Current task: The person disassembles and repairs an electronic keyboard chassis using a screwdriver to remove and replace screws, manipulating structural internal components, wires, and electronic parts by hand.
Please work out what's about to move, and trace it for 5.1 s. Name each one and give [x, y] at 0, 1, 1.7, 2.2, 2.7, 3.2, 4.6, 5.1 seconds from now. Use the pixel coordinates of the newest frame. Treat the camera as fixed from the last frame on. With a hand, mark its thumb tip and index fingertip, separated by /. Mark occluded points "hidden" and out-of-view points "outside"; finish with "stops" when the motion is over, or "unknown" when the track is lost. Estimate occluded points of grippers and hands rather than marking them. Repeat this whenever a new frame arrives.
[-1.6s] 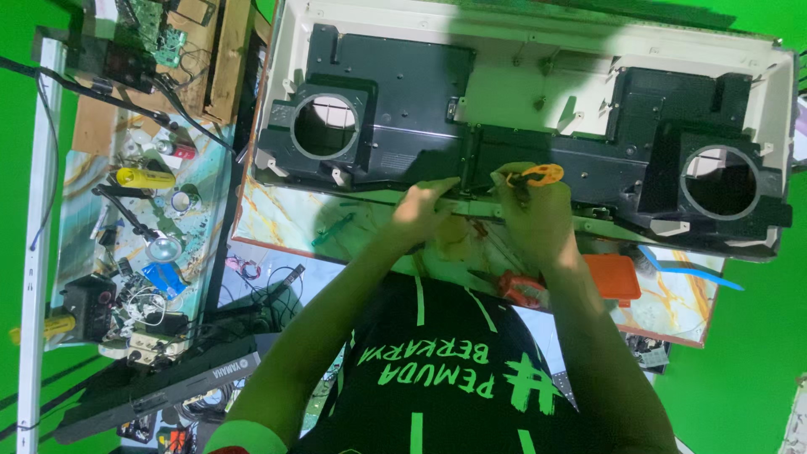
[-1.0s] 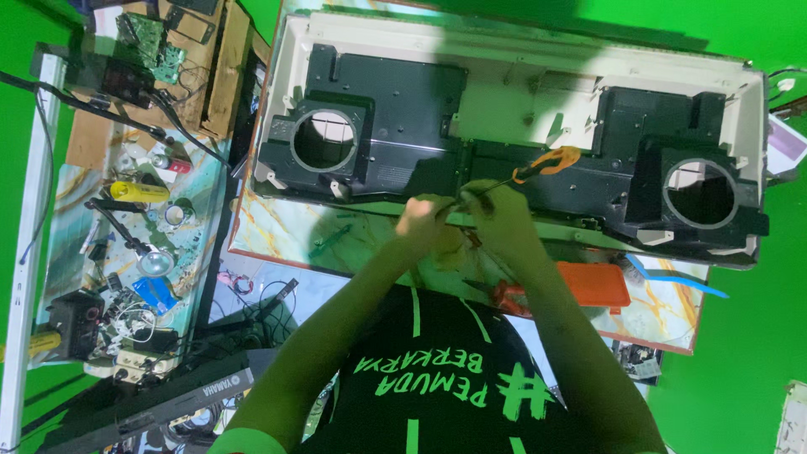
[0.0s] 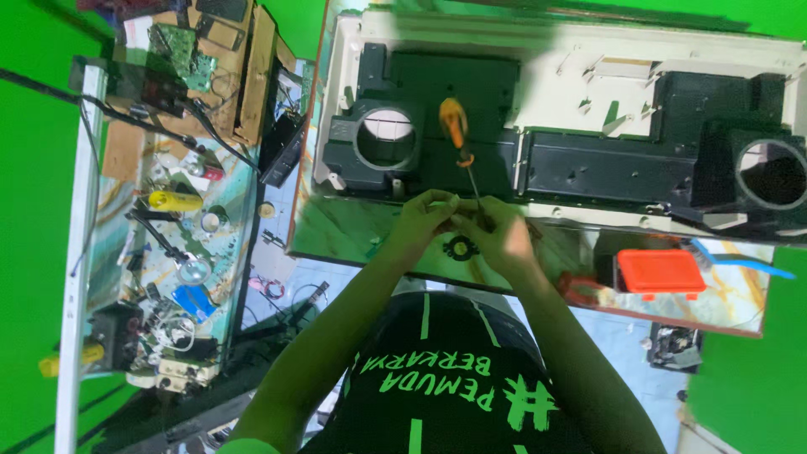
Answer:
orange-handled screwdriver: [464, 154] [410, 189] [596, 228] [677, 235] [740, 210] [664, 238] [542, 197] [550, 193]
black screw box with orange lid: [658, 272] [658, 272] [658, 272] [646, 267] [660, 265] [645, 262] stops
left hand: [452, 201]/[455, 202] [429, 223]/[435, 214] [585, 275]/[587, 263] [622, 279]/[620, 269] [676, 282]/[664, 269] [693, 283]/[691, 264] [428, 194]/[431, 177] [463, 210]/[451, 184]
right hand: [456, 221]/[458, 207] [436, 245]/[437, 232] [635, 264]/[636, 257] [710, 282]/[702, 286] [735, 270]/[743, 250] [677, 271]/[668, 276] [479, 198]/[481, 195] [493, 193]/[495, 186]

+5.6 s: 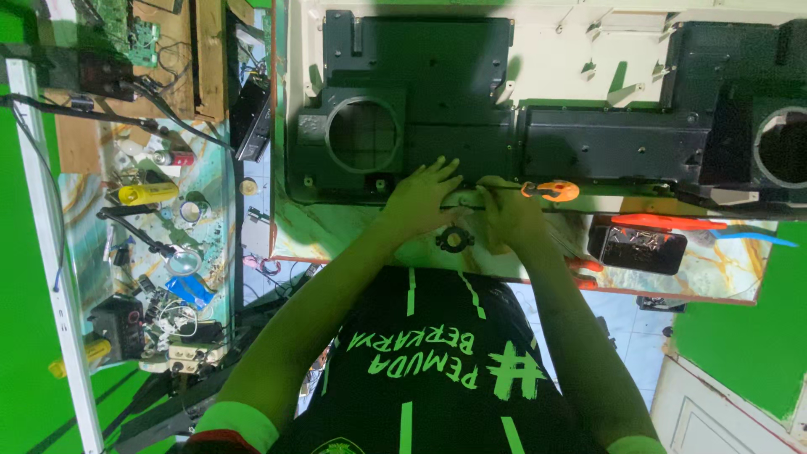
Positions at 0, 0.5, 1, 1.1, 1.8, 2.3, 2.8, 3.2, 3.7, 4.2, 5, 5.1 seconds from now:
orange-handled screwdriver: [535, 190] [519, 180] [502, 160] [503, 162] [511, 178] [496, 184] [495, 183] [497, 188] [497, 185] [506, 188] [498, 196] [504, 189]
left hand: [466, 215]/[457, 178] [478, 197]/[490, 154] [499, 180]/[511, 159] [496, 182]/[505, 165] [498, 193]/[511, 174] [487, 193]/[494, 175] [488, 197]/[498, 179] [494, 200]/[507, 178] [487, 194]/[502, 171] [494, 205]/[503, 177] [486, 205]/[498, 187] [488, 205]/[500, 181]
right hand: [484, 193]/[482, 185] [482, 199]/[481, 189] [528, 183]/[530, 147] [517, 197]/[521, 151] [519, 200]/[524, 168] [504, 190]/[493, 157] [501, 193]/[499, 173] [510, 199]/[499, 172] [503, 193]/[501, 174] [511, 201]/[505, 178] [515, 206]/[500, 181] [508, 197]/[508, 174]

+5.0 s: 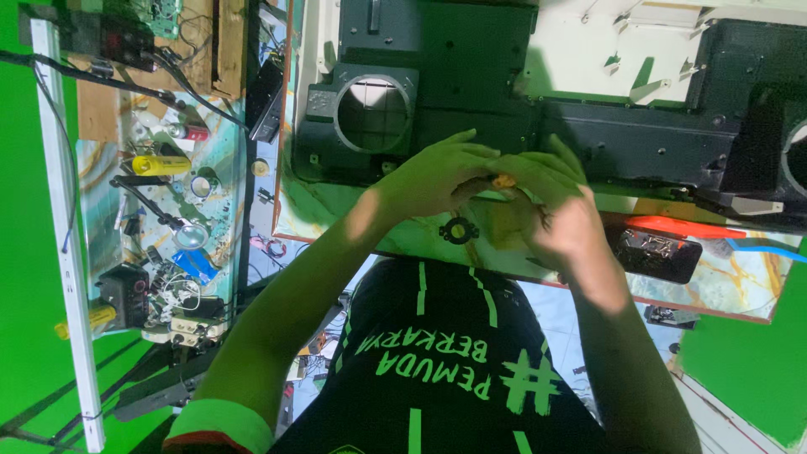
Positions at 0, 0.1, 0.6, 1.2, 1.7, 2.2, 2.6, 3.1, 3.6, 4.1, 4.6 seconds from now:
orange-handled screwdriver: [502, 182] [509, 175] [500, 176] [500, 173] [492, 172] [524, 174] [510, 167] [516, 167] [501, 173] [510, 166] [519, 177]
left hand: [489, 191]/[504, 174] [492, 190]/[506, 166] [485, 186]/[498, 169] [492, 198]/[502, 171] [482, 187]/[498, 168] [506, 189]/[523, 168] [497, 185]/[501, 167] [498, 186]/[508, 159] [498, 191]/[509, 158] [496, 190]/[506, 155] [504, 193]/[528, 157]
right hand: [519, 193]/[505, 165] [512, 182]/[513, 157] [500, 189]/[500, 165] [503, 186]/[493, 164] [494, 187]/[484, 161] [519, 180]/[526, 159] [499, 173]/[505, 151] [513, 177]/[526, 154] [498, 186]/[494, 149] [504, 174]/[513, 140] [501, 190]/[520, 125]

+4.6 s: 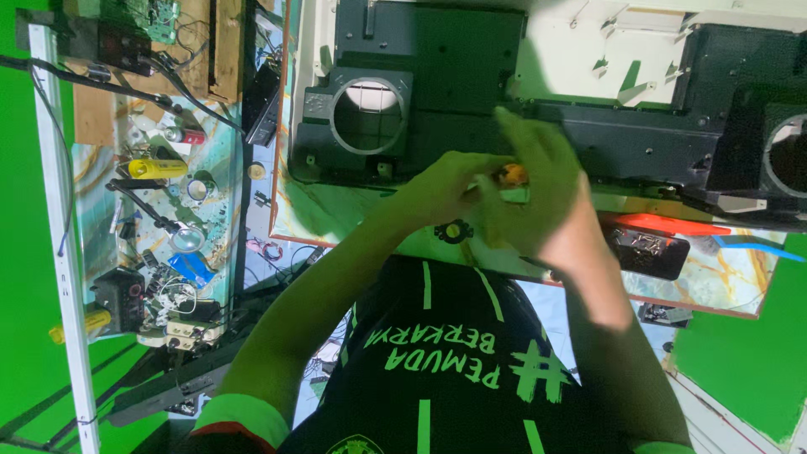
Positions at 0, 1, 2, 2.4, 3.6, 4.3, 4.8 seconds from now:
orange-handled screwdriver: [508, 175] [505, 175] [515, 160] [516, 140] [494, 187] [494, 185] [568, 202]
left hand: [495, 191]/[517, 156] [494, 196]/[517, 160] [486, 186]/[494, 169] [466, 192]/[480, 168] [447, 221]/[444, 230] [449, 227]/[455, 222] [511, 246]/[514, 249]
right hand: [491, 186]/[507, 124] [494, 185]/[504, 123] [500, 171]/[510, 162] [487, 170]/[493, 169] [450, 223]/[456, 223] [459, 219]/[460, 208] [517, 254]/[511, 239]

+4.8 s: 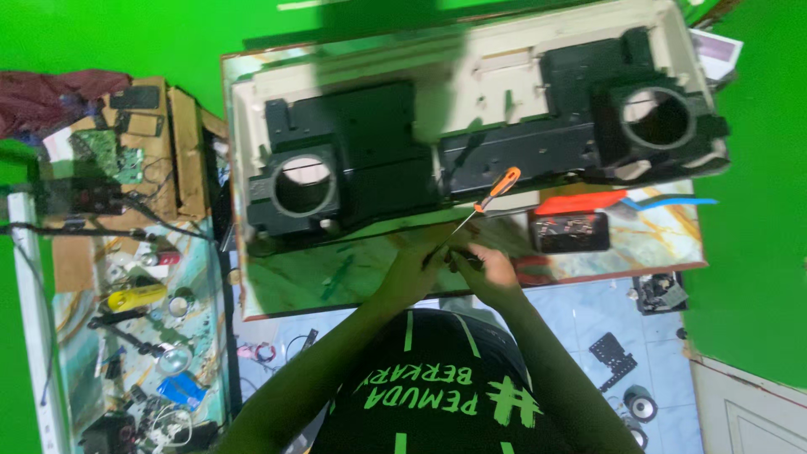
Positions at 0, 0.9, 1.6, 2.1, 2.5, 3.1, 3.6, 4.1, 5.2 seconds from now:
orange-handled screwdriver: [482, 204] [564, 209] [429, 203] [418, 209] [412, 209] [375, 192] [345, 191] [354, 199] [347, 191]
left hand: [444, 253]/[450, 257] [504, 260]/[501, 242] [346, 235]/[342, 208] [348, 232]/[342, 210] [348, 233]/[342, 210] [359, 205]/[367, 184] [355, 206]/[359, 195] [353, 214]/[353, 189] [365, 206]/[366, 175]
right hand: [456, 261]/[449, 251] [515, 247]/[510, 243] [393, 218]/[394, 208] [381, 214]/[381, 209] [380, 214]/[379, 205] [388, 212]/[387, 206] [340, 192]/[330, 173] [358, 209]/[356, 187] [337, 193]/[326, 172]

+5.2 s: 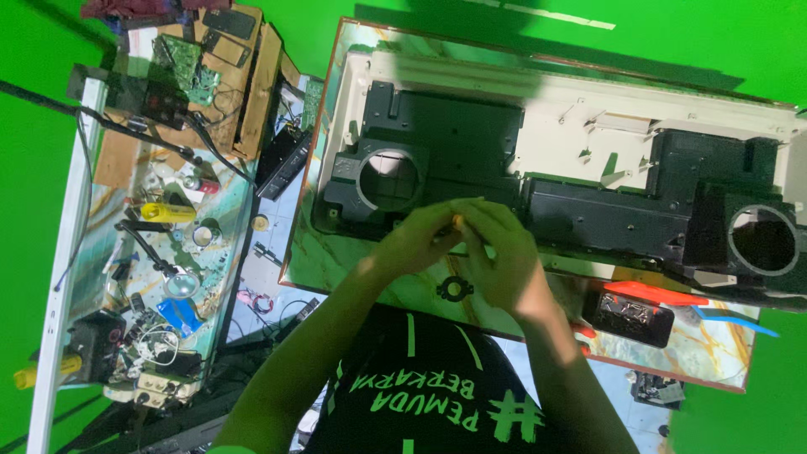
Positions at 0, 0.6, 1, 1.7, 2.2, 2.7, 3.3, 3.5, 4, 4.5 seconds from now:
orange-handled screwdriver: [456, 221] [463, 227] [470, 234] [463, 219] [476, 216] [499, 221] [530, 185] [545, 165] [506, 236] [455, 269]
left hand: [460, 236]/[472, 205] [460, 243]/[474, 217] [464, 249]/[481, 225] [469, 235]/[464, 213] [456, 243]/[457, 206] [441, 244]/[439, 222] [445, 257]/[445, 253] [427, 256]/[429, 245] [378, 249]/[386, 238] [370, 242]/[380, 233]
right hand: [459, 227]/[455, 202] [464, 247]/[457, 205] [458, 251]/[469, 196] [505, 224]/[499, 195] [452, 241]/[449, 226] [460, 238]/[461, 228] [457, 235]/[454, 232] [469, 230]/[461, 230] [433, 243]/[431, 244] [412, 243]/[411, 234]

